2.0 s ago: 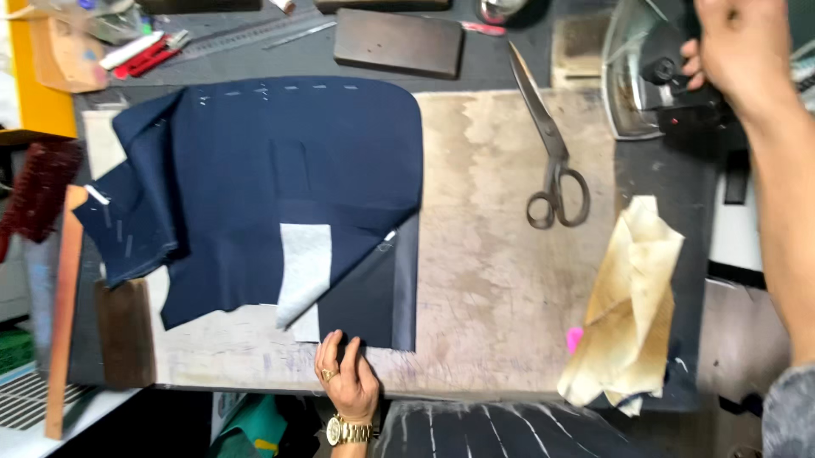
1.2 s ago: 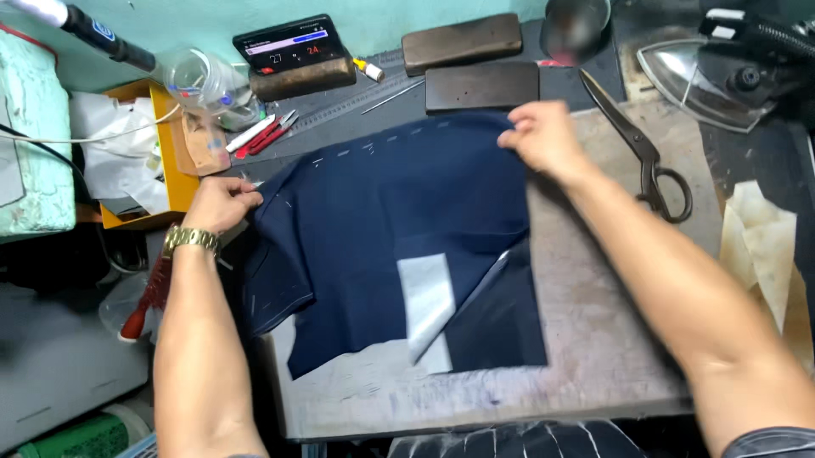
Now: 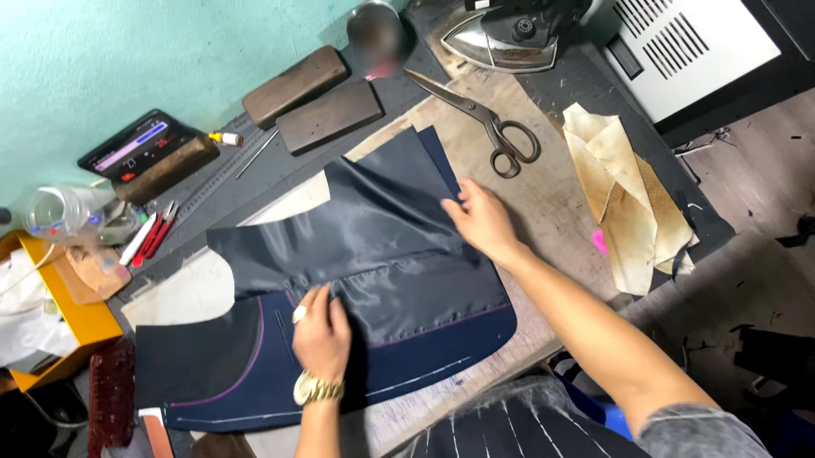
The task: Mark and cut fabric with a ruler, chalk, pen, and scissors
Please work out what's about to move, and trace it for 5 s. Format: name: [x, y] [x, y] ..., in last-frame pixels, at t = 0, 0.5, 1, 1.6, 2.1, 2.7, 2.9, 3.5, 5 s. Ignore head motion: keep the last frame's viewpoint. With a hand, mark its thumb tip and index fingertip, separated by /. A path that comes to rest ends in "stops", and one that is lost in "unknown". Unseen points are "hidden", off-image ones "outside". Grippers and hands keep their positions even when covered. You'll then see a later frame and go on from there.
left hand: [332, 299]/[327, 286] [389, 260]/[379, 230] [383, 263]/[370, 232] [384, 262]/[372, 233] [388, 266]/[376, 236] [384, 255]/[370, 225] [384, 256]/[370, 225] [382, 256]/[369, 225] [331, 411]/[318, 364]
right hand: [445, 203]/[457, 185] [411, 202]/[419, 173] [412, 240]/[414, 215] [415, 245]/[418, 224] [419, 238]/[423, 220] [437, 238]/[440, 221] [435, 240]/[440, 223] [440, 241]/[443, 226] [511, 348]/[495, 315]

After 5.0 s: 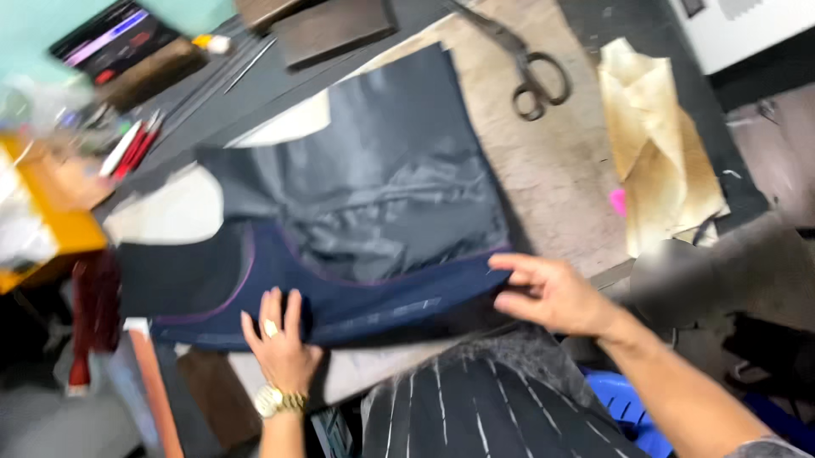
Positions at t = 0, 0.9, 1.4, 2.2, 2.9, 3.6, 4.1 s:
navy jacket panel with lining: [331, 223] [371, 278] [371, 225] [357, 221] [344, 208] stops
left hand: [310, 343]/[299, 296] [132, 400]/[115, 377] [216, 234]/[199, 230] [222, 201]/[208, 187] [368, 285]/[363, 264] [369, 296]/[365, 276] [376, 296]/[379, 276]
right hand: [500, 301]/[488, 266] [636, 16]/[645, 16] [457, 80]/[459, 91] [432, 105]/[443, 109] [437, 313]/[431, 303] [383, 343]/[378, 326] [446, 268]/[446, 260]

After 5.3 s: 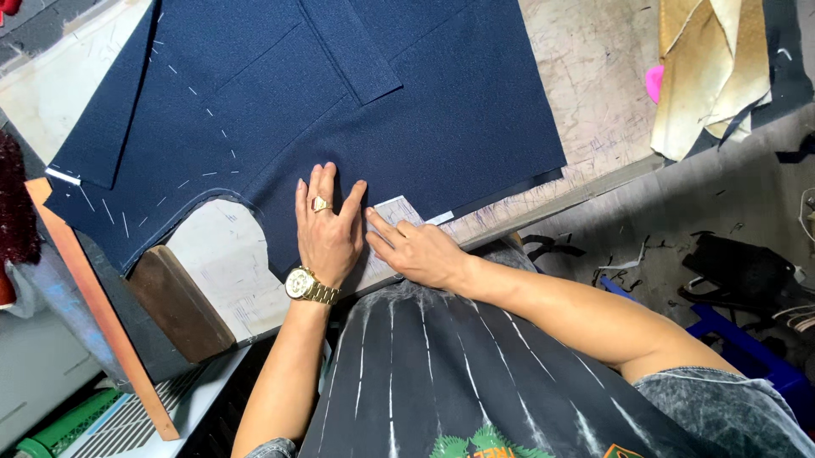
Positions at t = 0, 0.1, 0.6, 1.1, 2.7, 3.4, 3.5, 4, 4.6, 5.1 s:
left hand: [356, 205]/[363, 182] [358, 205]/[366, 183] [368, 168]/[383, 151] [380, 169]/[389, 166] unknown
right hand: [379, 248]/[368, 230] [379, 249]/[367, 229] [378, 250]/[374, 237] [502, 182]/[504, 170] [466, 235]/[465, 229] [451, 267]/[447, 258] [453, 265]/[452, 252] [496, 199]/[494, 194] [492, 184]/[493, 180] [665, 152]/[666, 152]

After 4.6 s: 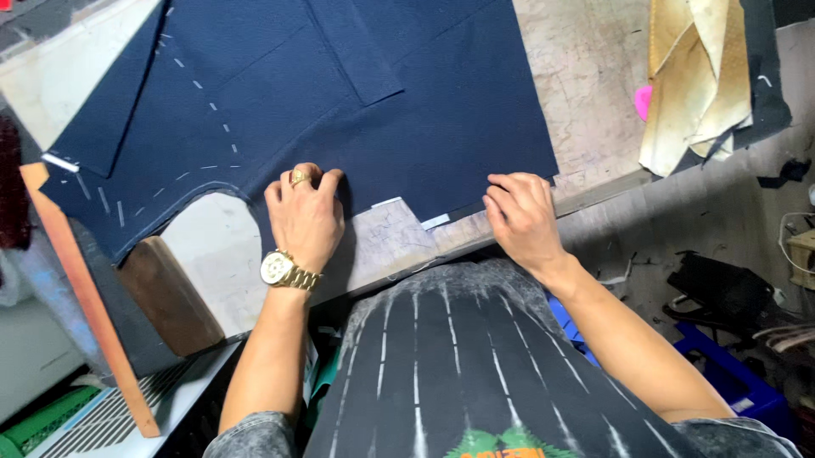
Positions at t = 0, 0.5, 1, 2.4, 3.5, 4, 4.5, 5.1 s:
pink tailor's chalk: [643, 102] [643, 102] [643, 102] [740, 102] [751, 314] [722, 235] [664, 22] [603, 150]
clear plastic ruler: hidden hidden hidden hidden outside outside [472, 145] [526, 234]
left hand: [328, 203]/[334, 179] [88, 315]/[78, 303] [137, 202]/[138, 172] outside outside outside [431, 211]/[386, 184] [450, 268]/[434, 271]
right hand: [482, 197]/[483, 193] [648, 173]/[648, 173] [657, 96]/[662, 93] [744, 100]/[728, 101] [755, 317]/[735, 312] [716, 224]/[711, 226] [642, 25]/[630, 28] [598, 159]/[594, 150]

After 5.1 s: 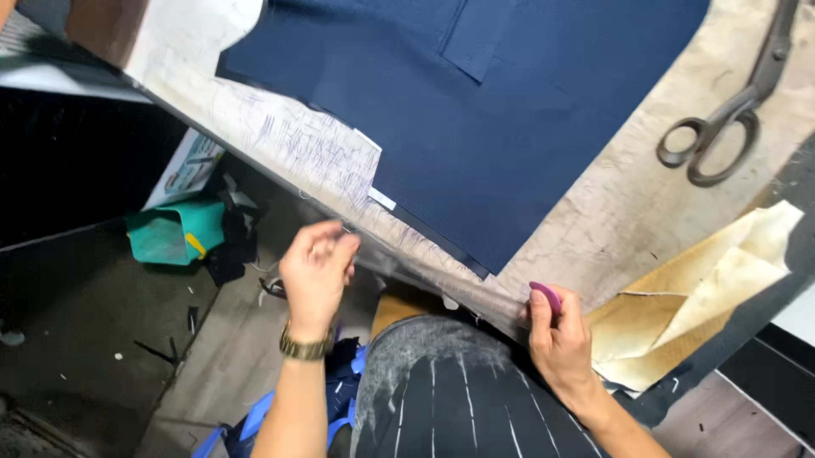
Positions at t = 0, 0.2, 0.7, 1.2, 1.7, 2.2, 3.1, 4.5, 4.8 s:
pink tailor's chalk: [546, 296] [548, 291] [523, 327] stops
clear plastic ruler: [433, 282] [437, 230] [421, 239] [417, 238] [414, 233] stops
left hand: [356, 236]/[342, 224] [370, 178]/[347, 162] [427, 231]/[381, 199] [418, 237]/[373, 206] [419, 237]/[373, 204] [421, 235]/[375, 203] [420, 236]/[374, 203] [420, 232]/[376, 203] [442, 241]/[374, 200]
right hand: [537, 297]/[542, 289] [536, 293]/[539, 280] [514, 325]/[515, 317] stops

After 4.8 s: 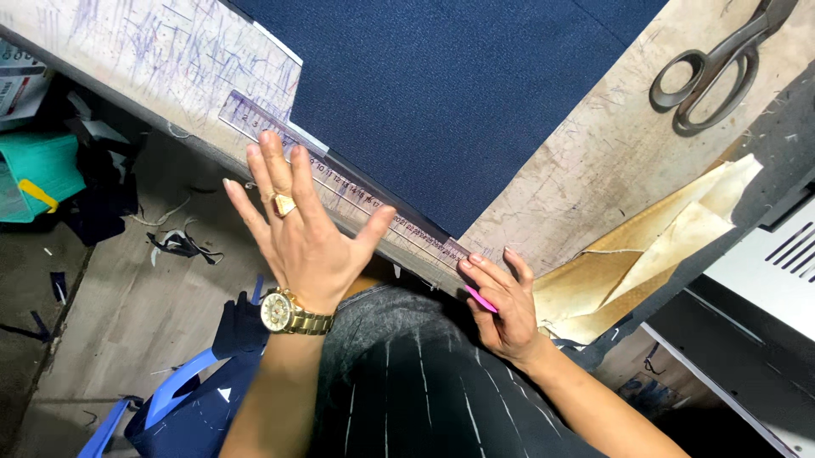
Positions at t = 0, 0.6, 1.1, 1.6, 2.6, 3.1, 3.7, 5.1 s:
pink tailor's chalk: [481, 299] [436, 226] [375, 158] [290, 114] [367, 180] [462, 241] [524, 259] [500, 289]
clear plastic ruler: [346, 183] [355, 196] [351, 192] [351, 191] [352, 190] [352, 196] [344, 196] [356, 198]
left hand: [392, 203]/[296, 146] [392, 206]/[296, 147] [386, 204]/[291, 148] [387, 214]/[290, 149] [382, 203]/[294, 147] [391, 204]/[292, 145] [365, 210]/[271, 180] [379, 215]/[303, 165]
right hand: [472, 298]/[474, 292] [428, 240]/[420, 230] [365, 173]/[359, 166] [290, 122]/[293, 93] [369, 190]/[356, 176] [470, 254]/[458, 233] [526, 268]/[523, 247] [499, 296]/[504, 294]

